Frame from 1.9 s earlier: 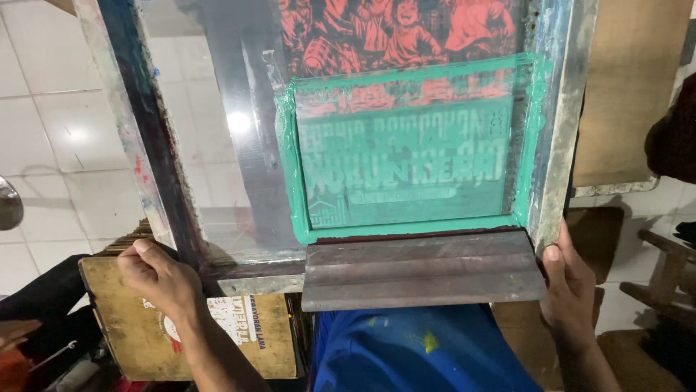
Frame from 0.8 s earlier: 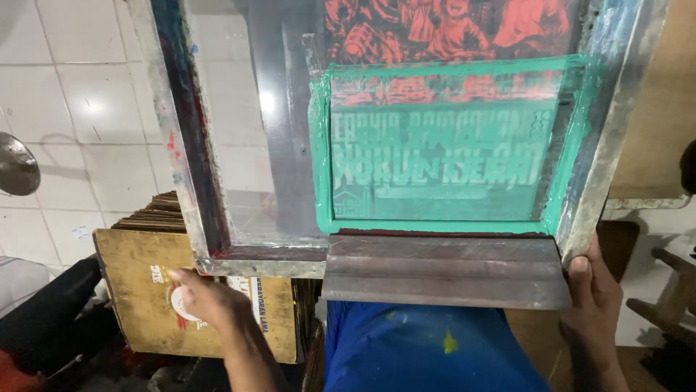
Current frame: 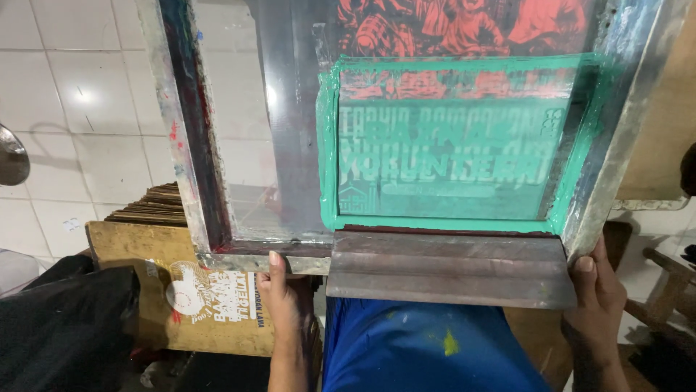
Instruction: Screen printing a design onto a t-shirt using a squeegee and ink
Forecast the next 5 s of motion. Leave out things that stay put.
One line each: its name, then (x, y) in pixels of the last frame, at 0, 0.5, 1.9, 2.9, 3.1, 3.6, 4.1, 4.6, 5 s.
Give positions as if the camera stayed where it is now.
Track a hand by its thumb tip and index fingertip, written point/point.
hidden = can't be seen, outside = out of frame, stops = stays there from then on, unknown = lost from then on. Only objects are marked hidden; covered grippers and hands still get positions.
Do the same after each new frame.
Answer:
left hand: (271, 255)/(277, 271) (271, 255)/(273, 281) (263, 262)/(263, 288) (266, 266)/(260, 290) (273, 263)/(264, 285) (274, 262)/(264, 287) (286, 264)/(283, 270) (289, 266)/(280, 280) (283, 262)/(282, 270)
right hand: (587, 256)/(590, 222) (586, 256)/(587, 219) (669, 103)/(677, 65) (645, 97)/(669, 54) (653, 94)/(673, 53) (659, 89)/(682, 47) (659, 94)/(676, 52) (661, 95)/(674, 54) (656, 89)/(682, 48)

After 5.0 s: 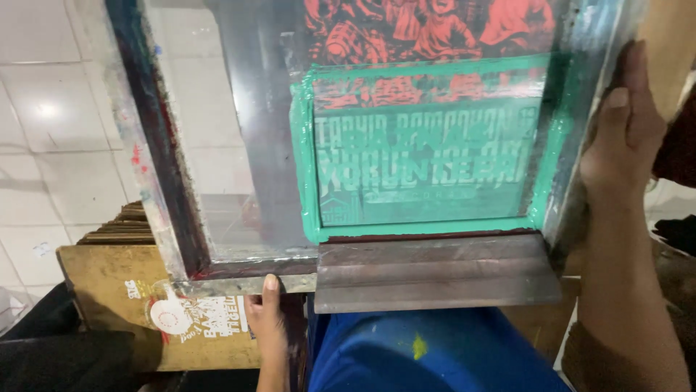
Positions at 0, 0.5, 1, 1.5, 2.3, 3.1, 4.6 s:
metal screen printing frame: (359, 114) (355, 119) (360, 117) (358, 116) (359, 117) (354, 102) (345, 110)
left hand: (269, 280)/(268, 287) (287, 279)/(276, 295) (288, 280)/(276, 305) (289, 278)/(276, 274) (288, 280)/(285, 300) (285, 279)/(282, 307) (283, 272)/(282, 285)
right hand: (620, 91)/(642, 50) (619, 94)/(640, 54) (622, 94)/(643, 52) (622, 100)/(639, 65) (621, 102)/(632, 69) (613, 104)/(586, 112) (447, 299)/(420, 268)

